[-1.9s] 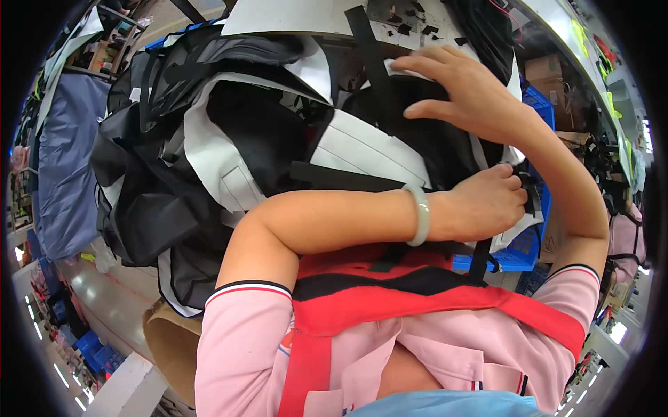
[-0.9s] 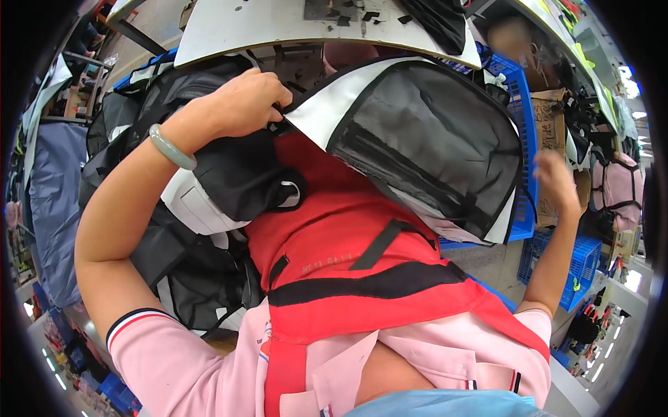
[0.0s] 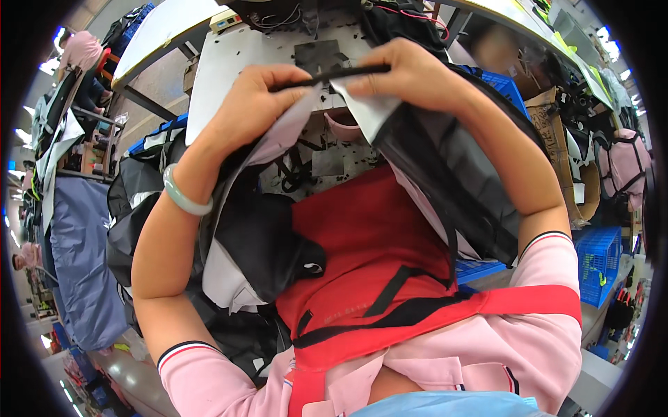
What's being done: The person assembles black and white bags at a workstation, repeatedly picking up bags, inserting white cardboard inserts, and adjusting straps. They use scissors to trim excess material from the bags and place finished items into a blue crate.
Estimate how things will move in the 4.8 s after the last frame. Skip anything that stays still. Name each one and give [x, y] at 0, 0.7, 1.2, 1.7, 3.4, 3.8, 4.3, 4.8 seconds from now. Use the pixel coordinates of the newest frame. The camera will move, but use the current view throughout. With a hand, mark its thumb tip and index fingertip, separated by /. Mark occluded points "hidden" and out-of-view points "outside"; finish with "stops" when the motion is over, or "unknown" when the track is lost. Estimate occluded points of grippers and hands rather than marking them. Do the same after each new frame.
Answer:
black and white bag with mesh panel: [449, 167] [434, 150] [429, 148] [430, 148] hidden [481, 172] [479, 168] [477, 166]
black and white bag with yellow tab: [256, 219] [259, 205] [260, 212] [267, 212] [263, 218] [286, 247] [270, 225] [280, 227]
left hand: [306, 93]/[311, 89] [300, 53]/[297, 46] [299, 50]/[298, 40] [292, 47]/[292, 39] [264, 76]/[266, 70] [312, 165]/[309, 161] [323, 240]/[322, 233] [324, 229]/[323, 224]
right hand: [356, 94]/[356, 84] [329, 54]/[330, 50] [332, 45]/[334, 48] [329, 42]/[334, 43] unknown

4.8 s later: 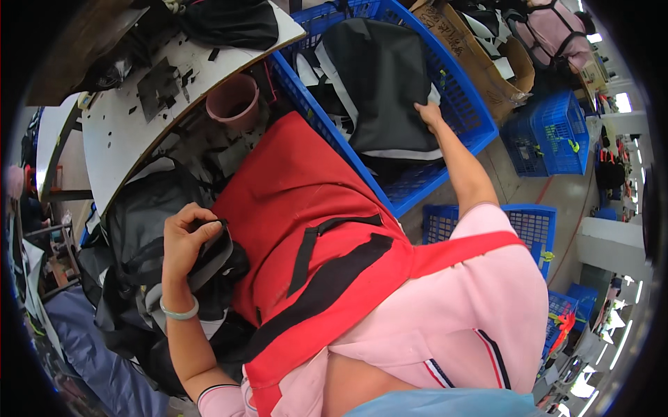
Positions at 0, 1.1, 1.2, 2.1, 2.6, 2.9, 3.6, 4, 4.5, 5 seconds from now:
black and white bag with mesh panel: [378, 89] [357, 119] [357, 119] [357, 119] [357, 119] [357, 119] [357, 119] [357, 119] [357, 119] hidden
black and white bag with yellow tab: [177, 245] [201, 244] [216, 227] [238, 210] [224, 240] [235, 226] [214, 181] [219, 169] [218, 171] [224, 217]
left hand: [218, 226]/[214, 223] [354, 233]/[350, 225] [379, 228]/[377, 220] [140, 199]/[131, 182] [147, 233]/[151, 224] [136, 221]/[138, 204] [129, 106]/[130, 101] [134, 90]/[134, 88] [112, 93]/[115, 89] [370, 154]/[370, 145]
right hand: [417, 102]/[421, 100] [197, 180]/[185, 179] [154, 217]/[140, 218] [240, 216]/[235, 212] [164, 174]/[149, 168] [169, 172]/[157, 161] [149, 87]/[157, 82] [148, 75]/[154, 71] [153, 48]/[157, 50] [223, 123]/[182, 118]

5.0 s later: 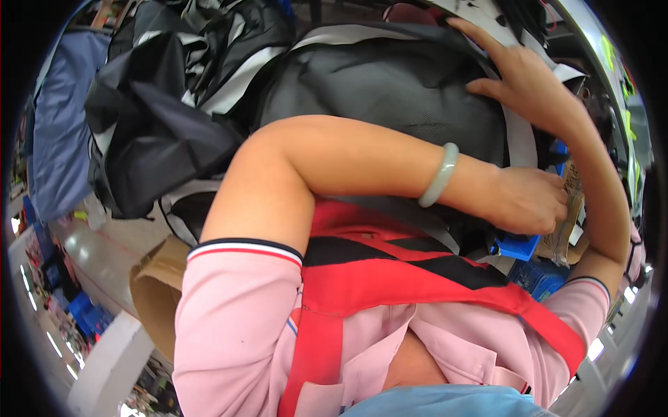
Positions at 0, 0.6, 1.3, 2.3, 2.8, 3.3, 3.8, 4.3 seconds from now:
black and white bag with yellow tab: [391, 109] [391, 144] [469, 179] [586, 276] [550, 242] [546, 171] [527, 106] [523, 92]
black and white bag with white label: [198, 208] [198, 208] [213, 276] [440, 304] [371, 149] [337, 46] [288, 18] [305, 9]
left hand: [538, 215]/[542, 211] [257, 163]/[255, 153] [218, 182]/[232, 153] [565, 126]/[569, 109] [536, 131]/[512, 106] [492, 30]/[479, 21] outside outside
right hand: [488, 71]/[466, 23] [520, 90]/[509, 60] [534, 146]/[546, 96] unknown

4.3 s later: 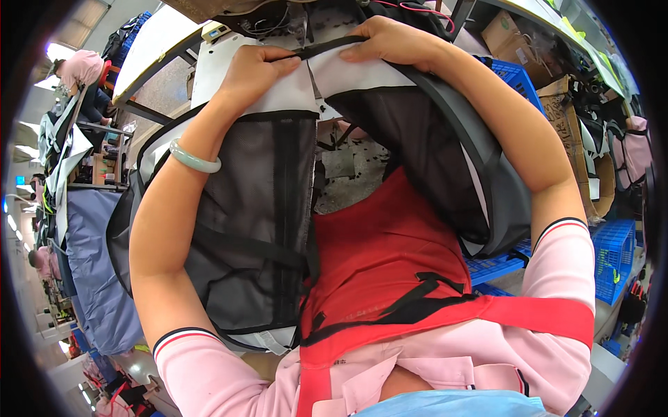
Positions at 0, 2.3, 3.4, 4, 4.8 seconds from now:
black and white bag with yellow tab: [444, 151] [550, 139] [482, 194] stops
black and white bag with white label: [240, 214] [306, 251] [279, 265] [294, 284] [271, 280]
left hand: [297, 62]/[294, 60] [424, 210]/[423, 204] [433, 259]/[442, 250] [256, 260]/[248, 239] [243, 211]/[240, 191]
right hand: [343, 59]/[340, 56] [582, 64]/[586, 60] [319, 240]/[286, 188] [389, 187]/[370, 169] [296, 299]/[281, 299]

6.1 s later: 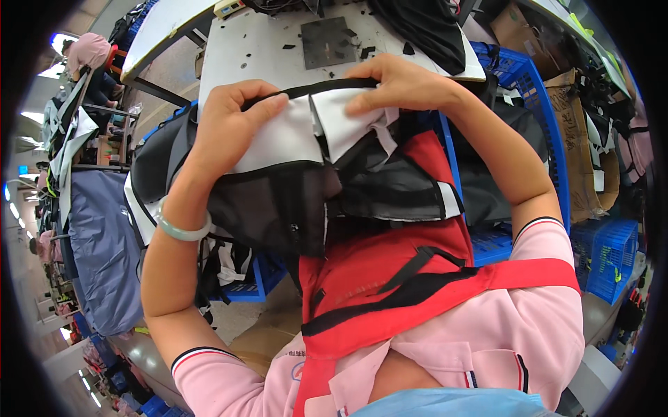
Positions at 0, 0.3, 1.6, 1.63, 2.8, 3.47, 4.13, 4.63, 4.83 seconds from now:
black and white bag with white label: [324, 172] [330, 146] [322, 133] [320, 135] [310, 233] [516, 151] [488, 152] [549, 203] [553, 177]
black and white bag with mesh panel: [167, 162] [167, 162] [167, 162] [167, 162] [167, 162] [236, 194] [212, 219] [198, 235] [179, 198]
left hand: [284, 102]/[284, 107] [304, 51]/[304, 55] [268, 30]/[268, 29] [272, 34]/[272, 33] [231, 120]/[229, 103] [154, 269]/[154, 261] [345, 222]/[349, 208] [401, 274]/[405, 262] [377, 197]/[374, 182]
right hand: [350, 113]/[342, 99] [364, 56]/[360, 49] [347, 19]/[345, 22] [353, 22]/[349, 26] [382, 225]/[354, 219] [607, 174]/[606, 159] [601, 160]/[599, 146] unknown

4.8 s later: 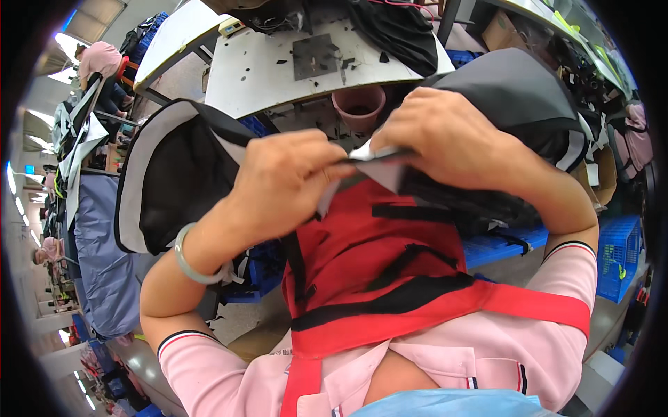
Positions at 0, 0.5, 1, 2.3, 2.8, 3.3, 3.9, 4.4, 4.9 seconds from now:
black and white bag with white label: [501, 136] [430, 110] [423, 105] hidden [520, 190] [505, 182] [483, 171] stops
black and white bag with mesh panel: [183, 172] [205, 145] [209, 147] [240, 187] [246, 190] [260, 196] [270, 203] [263, 187] [376, 184]
left hand: [341, 171]/[337, 158] [300, 59]/[300, 60] [300, 47]/[299, 47] [363, 208]/[364, 203] [370, 224]/[374, 220] [372, 226]/[379, 223] [384, 229]/[386, 226] [247, 232]/[246, 227] [245, 229]/[244, 224]
right hand: [400, 161]/[383, 141] [332, 51]/[335, 47] [328, 40]/[331, 39] unknown

